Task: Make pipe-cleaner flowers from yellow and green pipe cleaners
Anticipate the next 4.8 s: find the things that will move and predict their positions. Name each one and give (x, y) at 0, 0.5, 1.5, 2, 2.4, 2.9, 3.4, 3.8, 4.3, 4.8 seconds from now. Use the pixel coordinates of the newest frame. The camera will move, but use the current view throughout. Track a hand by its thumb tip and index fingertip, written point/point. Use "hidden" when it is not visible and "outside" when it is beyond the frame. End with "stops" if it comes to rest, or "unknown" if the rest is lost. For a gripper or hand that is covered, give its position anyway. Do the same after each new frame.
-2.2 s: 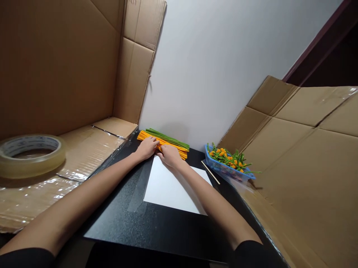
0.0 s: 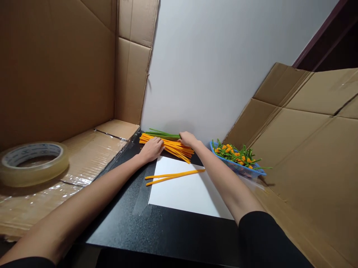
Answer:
bundle of green pipe cleaners: (167, 136) (160, 136) (169, 148) (177, 151) (181, 150) (179, 150) (170, 149) (165, 147) (163, 148) (162, 150)
left hand: (164, 147)/(163, 146) (158, 138)/(164, 125) (154, 146)/(154, 144) (165, 154)/(167, 143) (184, 149)/(184, 147) (187, 154)/(187, 147) (184, 147)/(182, 148) (180, 142)/(179, 143) (179, 143)/(178, 144) (179, 147)/(177, 146)
right hand: (178, 140)/(180, 138) (180, 138)/(177, 136) (193, 158)/(191, 154) (192, 158)/(195, 152) (193, 156)/(199, 145) (196, 155)/(196, 150) (193, 155)/(193, 151) (189, 158)/(190, 154) (187, 163)/(187, 158) (187, 160)/(187, 156)

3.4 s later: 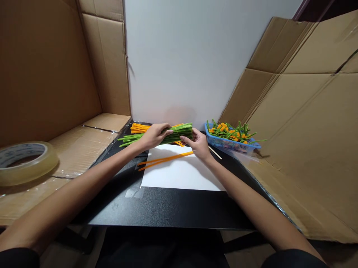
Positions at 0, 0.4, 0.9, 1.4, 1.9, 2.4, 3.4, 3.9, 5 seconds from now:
bundle of green pipe cleaners: (159, 135) (154, 133) (153, 134) (152, 137) (152, 140) (150, 142) (147, 143) (146, 143) (155, 114)
left hand: (172, 130)/(171, 132) (168, 126)/(168, 127) (168, 127)/(168, 128) (168, 131)/(168, 131) (169, 134)/(167, 134) (171, 138)/(167, 138) (168, 139)/(164, 140) (169, 148)/(165, 142) (172, 123)/(174, 111)
right hand: (180, 137)/(182, 134) (178, 141)/(180, 137) (176, 145)/(178, 142) (176, 143)/(178, 140) (180, 139)/(179, 140) (184, 140)/(182, 142) (188, 143)/(186, 144) (189, 145)/(185, 147) (250, 125)/(248, 124)

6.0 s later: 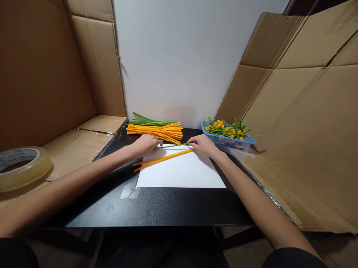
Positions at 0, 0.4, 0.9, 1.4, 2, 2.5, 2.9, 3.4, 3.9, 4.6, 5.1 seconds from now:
yellow pipe cleaner: (164, 157) (164, 157) (173, 150) (181, 150) (183, 146) (183, 149) (154, 135) (177, 145) (99, 78) (135, 153) (135, 157)
yellow pipe cleaner: (164, 159) (164, 159) (173, 151) (182, 151) (189, 150) (193, 154) (196, 154) (193, 154) (199, 148) (194, 157) (190, 160)
green pipe cleaner: (171, 146) (164, 148) stops
left hand: (158, 148)/(160, 146) (158, 152)/(156, 151) (151, 159)/(154, 155) (168, 145)/(167, 146) (167, 138)/(167, 136) (167, 142)/(166, 144) (134, 128)/(134, 127) (164, 132)/(164, 132) (106, 83)/(108, 86) (174, 138)/(169, 140) (175, 141)/(170, 144)
right hand: (191, 144)/(187, 143) (174, 155)/(171, 152) (176, 151)/(175, 153) (168, 148)/(166, 139) (172, 140)/(172, 142) (171, 145)/(170, 148) (174, 145)/(174, 148) (170, 143)/(170, 147) (184, 135)/(177, 129) (175, 138)/(172, 139) (175, 137)/(176, 139)

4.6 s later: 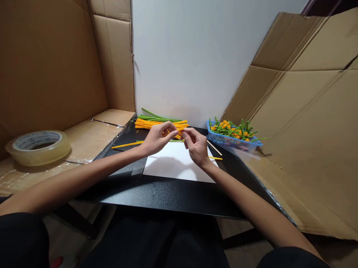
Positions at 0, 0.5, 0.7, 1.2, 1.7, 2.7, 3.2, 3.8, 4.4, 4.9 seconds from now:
yellow pipe cleaner: (144, 142) (144, 146) (144, 146) (144, 139) (134, 133) (139, 140) (139, 149) (146, 142) (148, 147) (139, 147)
yellow pipe cleaner: (199, 150) (195, 153) (196, 154) (193, 156) (198, 160) (207, 159) (205, 159) (209, 151) (207, 156) (200, 165)
left hand: (181, 131)/(176, 134) (182, 134)/(177, 138) (183, 136)/(178, 137) (182, 135)/(178, 134) (176, 140)/(174, 140) (174, 135)/(175, 136) (179, 135)/(176, 134) (181, 137)/(175, 138) (182, 138)/(177, 139) (178, 139)/(177, 140)
right hand: (182, 132)/(179, 133) (182, 131)/(183, 133) (183, 130)/(183, 133) (180, 132)/(179, 135) (175, 138)/(177, 138) (177, 138)/(176, 135) (178, 137)/(178, 139) (180, 138)/(179, 138) (180, 136)/(176, 137) (175, 142)/(178, 143)

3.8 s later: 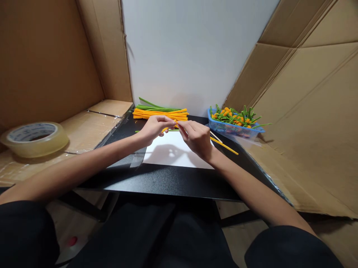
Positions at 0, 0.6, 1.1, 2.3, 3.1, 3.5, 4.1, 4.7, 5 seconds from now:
yellow pipe cleaner: (144, 131) (146, 136) (137, 136) (136, 133) (139, 126) (138, 130) (133, 119) (134, 124) (136, 129)
yellow pipe cleaner: (209, 138) (207, 143) (199, 152) (207, 136) (202, 140) (204, 131) (200, 153) (202, 134) (204, 136)
left hand: (180, 124)/(174, 126) (181, 126)/(175, 127) (177, 126)/(176, 128) (175, 128)/(173, 128) (169, 126)/(171, 127) (174, 127)/(173, 128) (174, 137)/(172, 137) (169, 128)/(171, 129) (171, 132)/(170, 135)
right hand: (179, 125)/(178, 126) (179, 124)/(175, 125) (174, 130)/(177, 131) (175, 129)/(175, 132) (176, 128)/(176, 126) (178, 127)/(174, 127) (176, 137)/(178, 137) (175, 132)/(174, 131) (173, 133)/(173, 136)

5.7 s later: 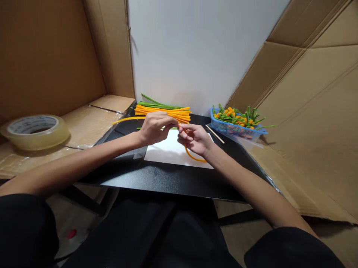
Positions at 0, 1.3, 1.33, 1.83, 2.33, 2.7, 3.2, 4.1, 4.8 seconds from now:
yellow pipe cleaner: (143, 118) (137, 120) (138, 120) (128, 109) (126, 117) (121, 110) (127, 107) (129, 110) (122, 127)
yellow pipe cleaner: (193, 157) (200, 151) (201, 151) (183, 140) (184, 148) (169, 138) (163, 133) (164, 132) (167, 133)
thin wooden stick: (215, 134) (212, 132) (212, 132) (207, 123) (205, 127) (202, 126) (189, 122) (195, 132) (192, 125)
left hand: (175, 123)/(176, 127) (167, 135)/(167, 136) (167, 135)/(168, 136) (151, 119)/(158, 116) (195, 159)/(201, 155) (187, 134)/(186, 137) (183, 119)/(179, 124) (183, 132)/(179, 136) (184, 128)/(184, 124)
right hand: (179, 125)/(182, 130) (213, 130)/(213, 130) (213, 130)/(213, 130) (206, 123)/(203, 120) (205, 128)/(200, 125) (200, 125)/(198, 123) (185, 118)/(182, 128) (173, 142)/(182, 148) (183, 122)/(180, 126)

